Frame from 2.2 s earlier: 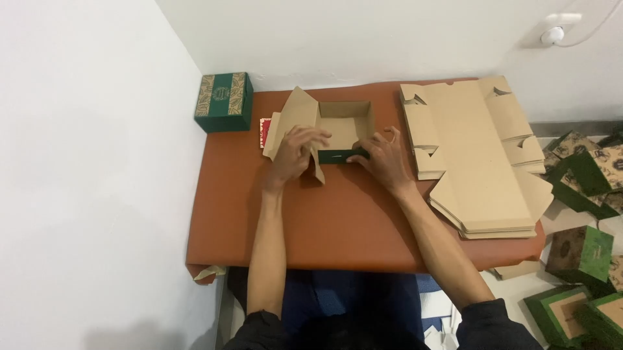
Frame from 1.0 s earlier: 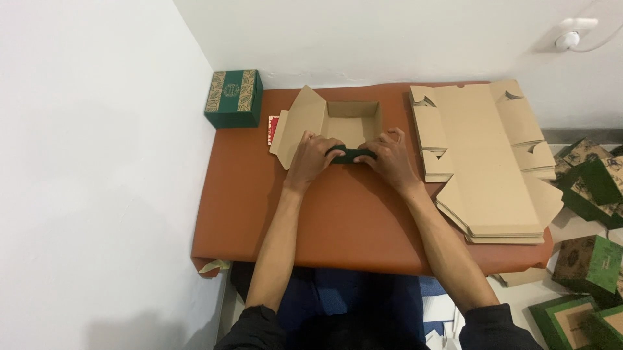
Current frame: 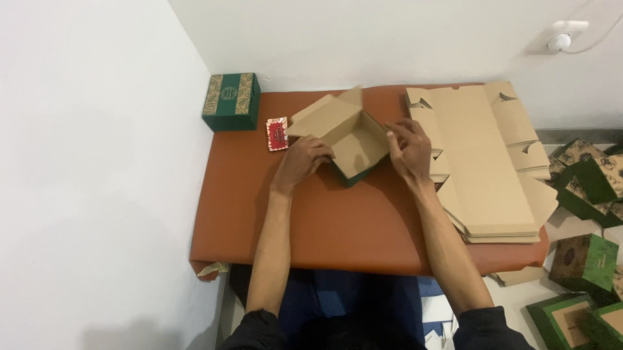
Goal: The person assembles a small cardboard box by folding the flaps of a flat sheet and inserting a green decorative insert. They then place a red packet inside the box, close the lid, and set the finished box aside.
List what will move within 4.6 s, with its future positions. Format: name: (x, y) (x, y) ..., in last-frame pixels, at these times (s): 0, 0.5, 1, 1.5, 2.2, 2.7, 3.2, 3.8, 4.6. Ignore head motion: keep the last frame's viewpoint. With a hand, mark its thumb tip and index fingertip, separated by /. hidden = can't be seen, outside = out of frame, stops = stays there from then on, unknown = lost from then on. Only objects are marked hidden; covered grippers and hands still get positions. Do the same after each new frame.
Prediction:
small red packet: (277, 134) (278, 132) (275, 130) (340, 140) (349, 178) stops
left hand: (329, 159)/(333, 157) (282, 137)/(268, 132) (269, 136)/(262, 132) (338, 140)/(330, 130) (335, 134)/(336, 128) (313, 127)/(311, 112) (315, 128)/(293, 109) (317, 132)/(317, 117) (320, 135)/(326, 117)
right hand: (390, 132)/(386, 124) (381, 145)/(375, 136) (380, 142)/(373, 135) (373, 138)/(375, 127) (374, 136)/(372, 123) (384, 131)/(394, 111) (399, 122)/(422, 99) (392, 128)/(399, 108) (388, 132)/(385, 115)

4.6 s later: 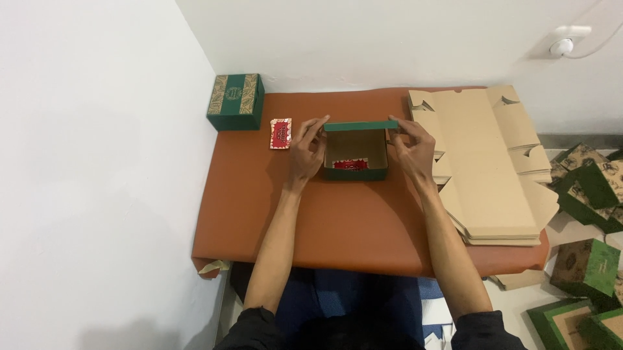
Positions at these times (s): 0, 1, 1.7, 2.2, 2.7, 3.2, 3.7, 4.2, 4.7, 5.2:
left hand: (323, 135)/(329, 117) (330, 146)/(332, 128) (334, 166)/(334, 130) (339, 162)/(343, 140) (338, 161)/(343, 143) (335, 157)/(344, 141) (335, 157)/(344, 141) (339, 165)/(342, 143) (340, 168)/(341, 144) (339, 171)/(341, 135)
right hand: (391, 132)/(387, 116) (389, 149)/(383, 127) (387, 156)/(378, 127) (373, 163)/(374, 135) (373, 164)/(373, 138) (375, 160)/(373, 141) (384, 151)/(377, 138) (375, 164)/(374, 143) (377, 155)/(373, 145) (374, 163)/(371, 139)

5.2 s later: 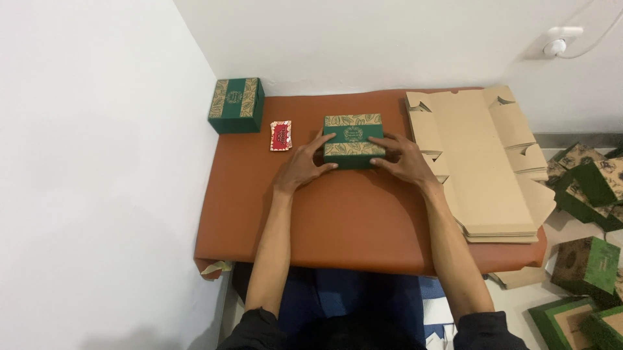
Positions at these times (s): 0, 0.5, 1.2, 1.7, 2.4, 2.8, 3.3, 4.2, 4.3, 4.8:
green cardboard gift box: (352, 141) (284, 106) (211, 91) (228, 91) stops
flat cardboard box sheet with green print: (476, 161) (476, 161) (476, 161) (476, 161) (472, 162) (422, 163) (346, 156) (350, 150) (349, 150) (345, 151)
left hand: (335, 169)/(337, 134) (294, 142)/(276, 114) (247, 126)/(221, 96) (389, 149)/(384, 144) (424, 156)/(416, 156) (374, 135)/(370, 140) (304, 151)/(299, 144) (305, 157)/(302, 144) stops
right hand: (370, 162)/(367, 138) (321, 108)/(314, 95) (255, 120)/(239, 88) (436, 119)/(435, 106) (503, 146)/(531, 137) (487, 131)/(512, 119) (457, 142)/(478, 143) (376, 164)/(386, 165) (376, 159)/(386, 162) (370, 158)/(381, 153)

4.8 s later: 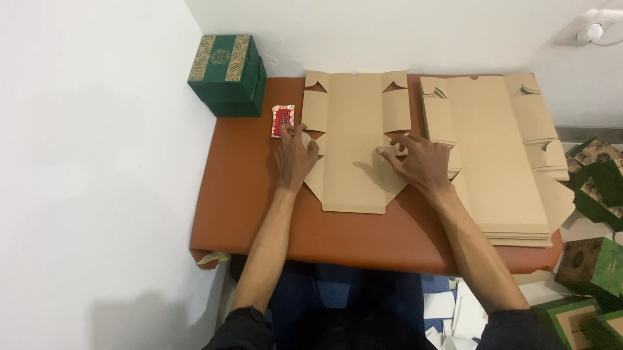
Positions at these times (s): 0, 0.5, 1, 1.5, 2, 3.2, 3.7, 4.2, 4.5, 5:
left hand: (312, 145)/(306, 131) (350, 176)/(348, 154) (345, 173)/(347, 155) (318, 137)/(320, 149) (340, 172)/(342, 169) (324, 171)/(313, 173) (324, 168)/(314, 173) (326, 169)/(316, 172) (331, 163)/(315, 172) (332, 160)/(315, 170)
right hand: (380, 147)/(392, 143) (394, 142)/(386, 143) (380, 177)/(371, 173) (362, 172)/(360, 170) (364, 164)/(359, 151) (380, 157)/(391, 172) (356, 202)/(363, 179) (352, 207)/(347, 175) (390, 181)/(397, 152) (386, 187)/(393, 162)

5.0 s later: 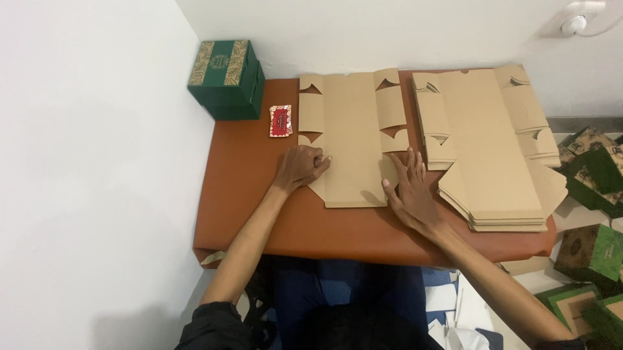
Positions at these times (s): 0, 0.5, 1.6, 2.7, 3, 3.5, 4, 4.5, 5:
left hand: (329, 157)/(313, 168) (326, 169)/(323, 159) (344, 201)/(332, 180) (341, 177)/(335, 171) (312, 143)/(297, 136) (322, 148)/(318, 137) (342, 168)/(338, 147) (319, 146)/(314, 130) (333, 189)/(332, 169)
right hand: (383, 181)/(389, 157) (366, 217)/(367, 181) (367, 192)/(367, 186) (373, 152)/(390, 131) (375, 154)/(376, 128) (363, 155)/(361, 141) (365, 155)/(361, 140) (386, 145)/(384, 131) (385, 150)/(384, 143)

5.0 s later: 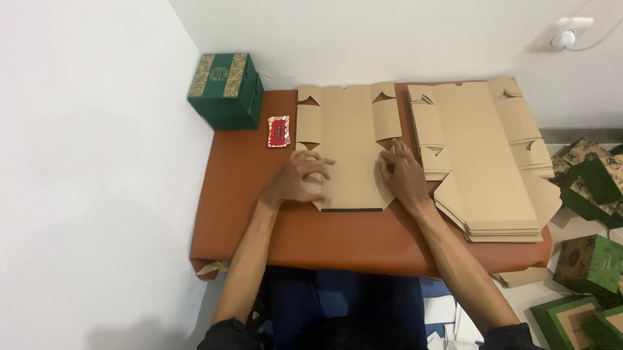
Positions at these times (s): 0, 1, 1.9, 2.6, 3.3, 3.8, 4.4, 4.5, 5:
left hand: (330, 200)/(329, 180) (321, 179)/(297, 137) (311, 150)/(294, 130) (323, 157)/(319, 137) (334, 168)/(338, 147) (336, 171)/(338, 148) (327, 161)/(311, 131) (327, 161)/(307, 129) (331, 166)/(297, 110)
right hand: (381, 162)/(381, 155) (381, 160)/(385, 158) (382, 150)/(406, 124) (371, 161)/(378, 155) (357, 171)/(358, 151) (360, 167)/(359, 152) (369, 161)/(385, 136) (368, 162)/(384, 133) (369, 166)/(391, 132)

